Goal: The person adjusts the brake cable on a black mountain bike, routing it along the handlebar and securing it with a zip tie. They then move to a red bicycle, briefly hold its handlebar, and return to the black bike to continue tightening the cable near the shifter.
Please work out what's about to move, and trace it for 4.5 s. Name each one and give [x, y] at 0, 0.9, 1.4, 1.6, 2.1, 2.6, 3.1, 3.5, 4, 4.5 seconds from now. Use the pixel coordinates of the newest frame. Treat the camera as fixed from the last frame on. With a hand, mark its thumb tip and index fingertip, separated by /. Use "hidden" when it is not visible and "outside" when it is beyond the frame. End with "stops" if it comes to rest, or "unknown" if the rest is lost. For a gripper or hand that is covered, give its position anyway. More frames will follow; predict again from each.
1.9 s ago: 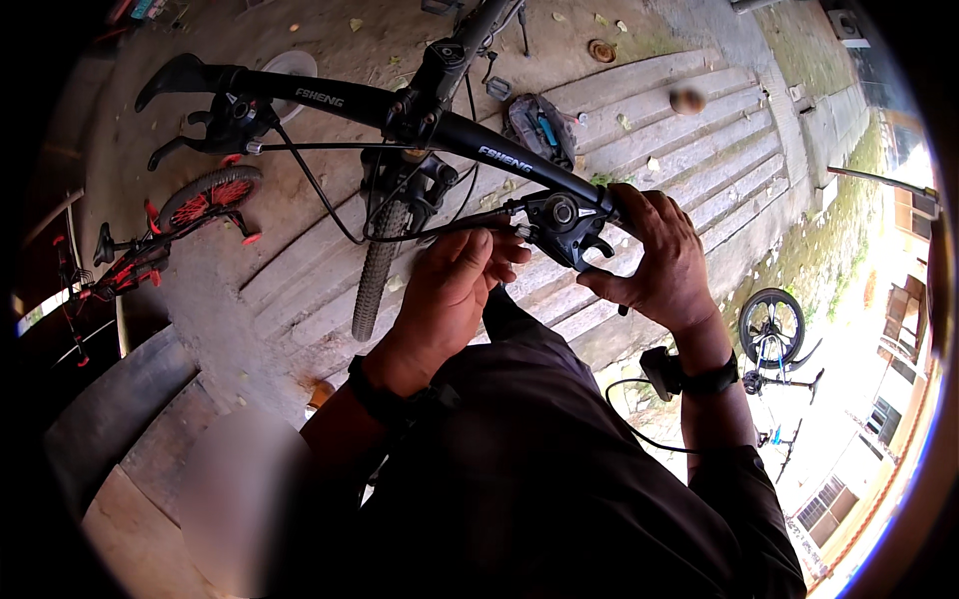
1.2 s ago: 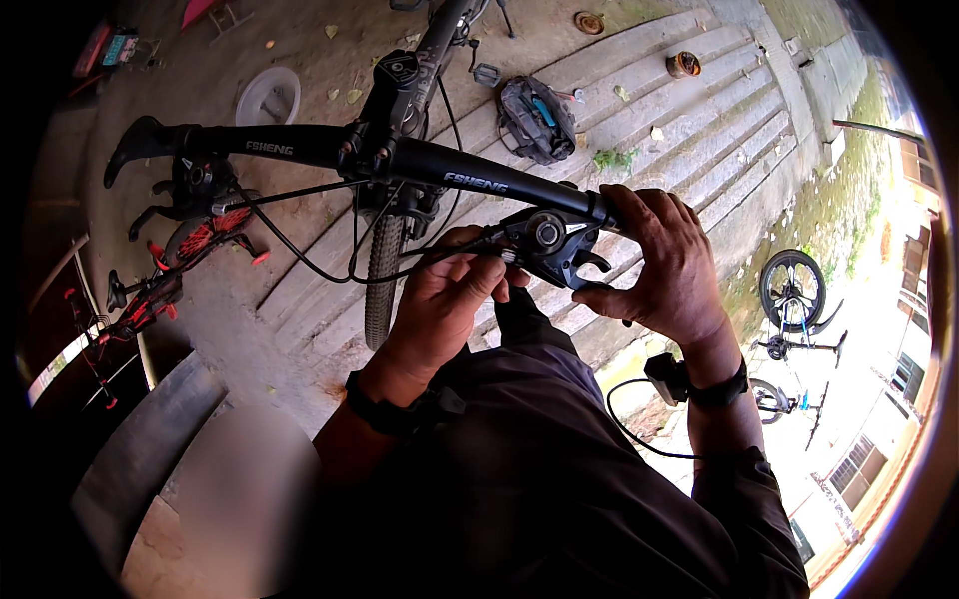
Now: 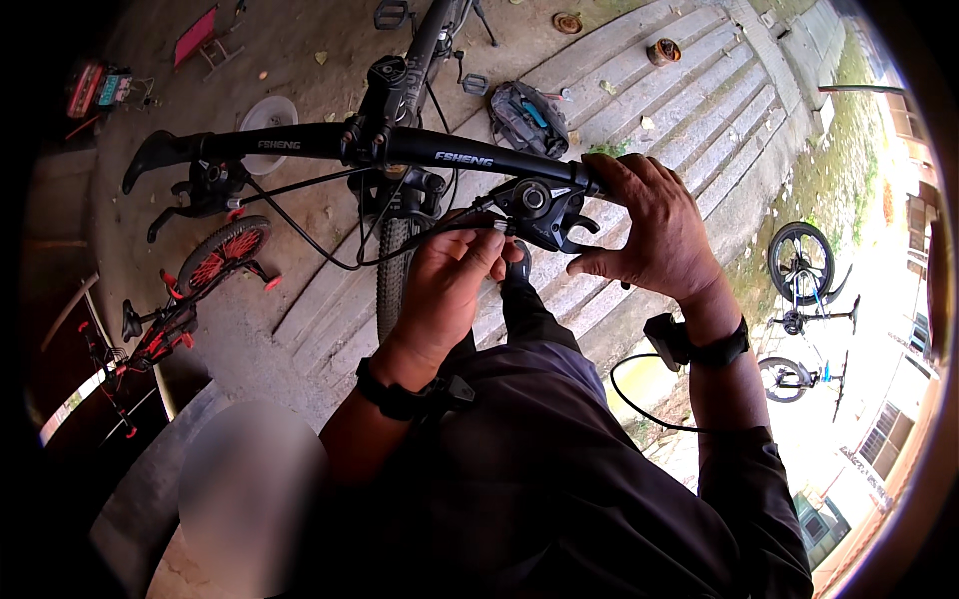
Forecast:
right hand: [581, 256]/[597, 156] [610, 238]/[592, 152] stops

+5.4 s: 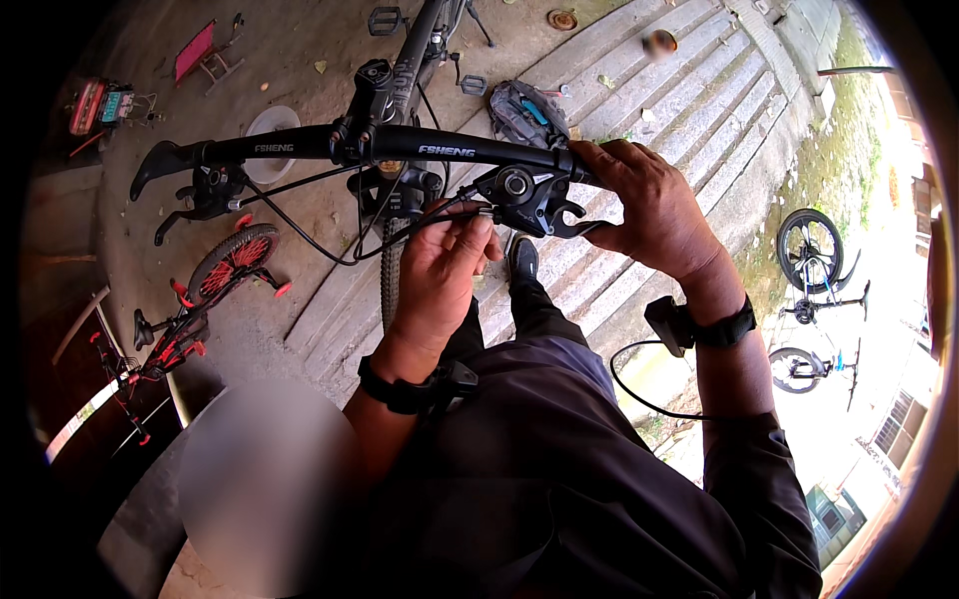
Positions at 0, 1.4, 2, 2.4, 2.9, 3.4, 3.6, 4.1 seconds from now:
left hand: [482, 222]/[491, 215] [484, 210]/[490, 223] [487, 200]/[493, 231] [486, 206]/[493, 223] [483, 204]/[489, 234] [482, 205]/[488, 229] stops
right hand: [598, 226]/[580, 140] [506, 224]/[504, 133] stops

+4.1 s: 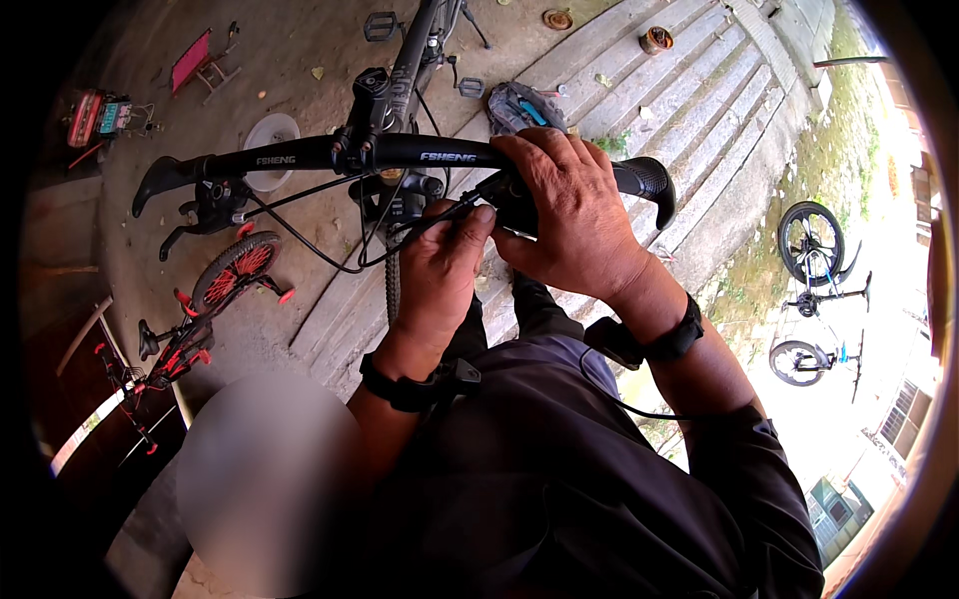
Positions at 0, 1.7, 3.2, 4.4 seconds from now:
left hand: [483, 209]/[488, 229] [498, 227]/[502, 219] [483, 214]/[488, 223] [491, 223]/[497, 221]

